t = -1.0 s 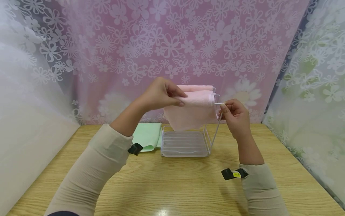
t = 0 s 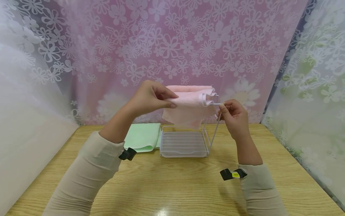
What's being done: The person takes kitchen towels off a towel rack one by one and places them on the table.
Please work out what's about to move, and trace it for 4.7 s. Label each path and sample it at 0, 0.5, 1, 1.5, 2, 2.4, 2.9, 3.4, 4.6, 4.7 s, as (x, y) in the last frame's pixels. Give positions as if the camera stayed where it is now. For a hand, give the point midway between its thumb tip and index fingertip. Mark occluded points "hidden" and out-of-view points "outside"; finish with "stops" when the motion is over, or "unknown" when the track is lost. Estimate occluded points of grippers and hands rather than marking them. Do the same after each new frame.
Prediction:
pink towel: (188, 104) (187, 103) (186, 103) (182, 103) (178, 103) (173, 104) (167, 105) (159, 108) (106, 134) (108, 136)
left hand: (180, 103) (176, 102) (172, 103) (164, 105) (156, 107) (150, 108) (142, 110) (133, 110) (96, 116) (95, 116)

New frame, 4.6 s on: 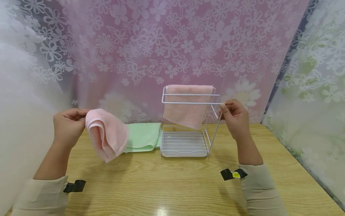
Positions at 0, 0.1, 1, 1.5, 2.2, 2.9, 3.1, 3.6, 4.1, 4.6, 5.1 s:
pink towel: hidden hidden (101, 144) (97, 143) (101, 136) (104, 138) (104, 139) (107, 140) stops
left hand: (97, 115) (96, 115) (93, 127) (91, 124) (97, 119) (101, 128) (99, 128) (97, 128) (98, 129) (101, 131) (103, 130)

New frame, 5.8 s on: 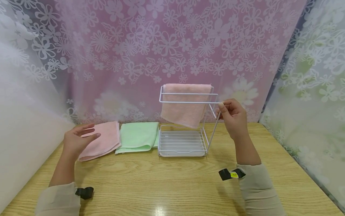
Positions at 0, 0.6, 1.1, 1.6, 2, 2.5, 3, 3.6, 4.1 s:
left hand: (102, 129) (106, 128) (111, 127) (116, 126) (121, 127) (126, 127) (132, 126) (141, 121) (153, 114)

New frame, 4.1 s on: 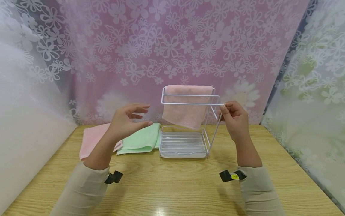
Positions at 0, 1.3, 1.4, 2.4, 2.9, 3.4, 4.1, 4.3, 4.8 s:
pink towel: (187, 107) (187, 107) (187, 107) (187, 107) (188, 107) (189, 107) (188, 100) (188, 99) (189, 98)
left hand: (155, 115) (172, 91) (173, 89) (188, 84) (196, 89) (197, 89) (196, 83) stops

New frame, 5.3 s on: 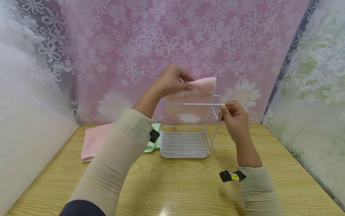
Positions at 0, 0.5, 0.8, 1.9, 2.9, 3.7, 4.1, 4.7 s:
pink towel: (190, 95) (191, 93) (191, 92) (180, 86) (168, 94) (141, 97) (124, 109) (115, 125)
left hand: (197, 86) (196, 88) (195, 88) (167, 86) (147, 95) (119, 90) (104, 92) (101, 108)

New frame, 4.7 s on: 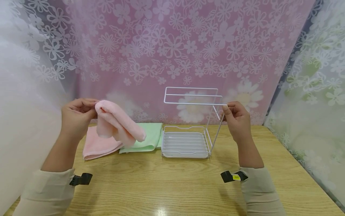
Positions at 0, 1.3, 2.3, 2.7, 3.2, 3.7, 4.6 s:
pink towel: (118, 124) (127, 144) (135, 152) (141, 156) (135, 165) (127, 163) (119, 159)
left hand: (105, 106) (114, 129) (128, 135) (136, 137) (126, 145) (115, 146) (109, 149)

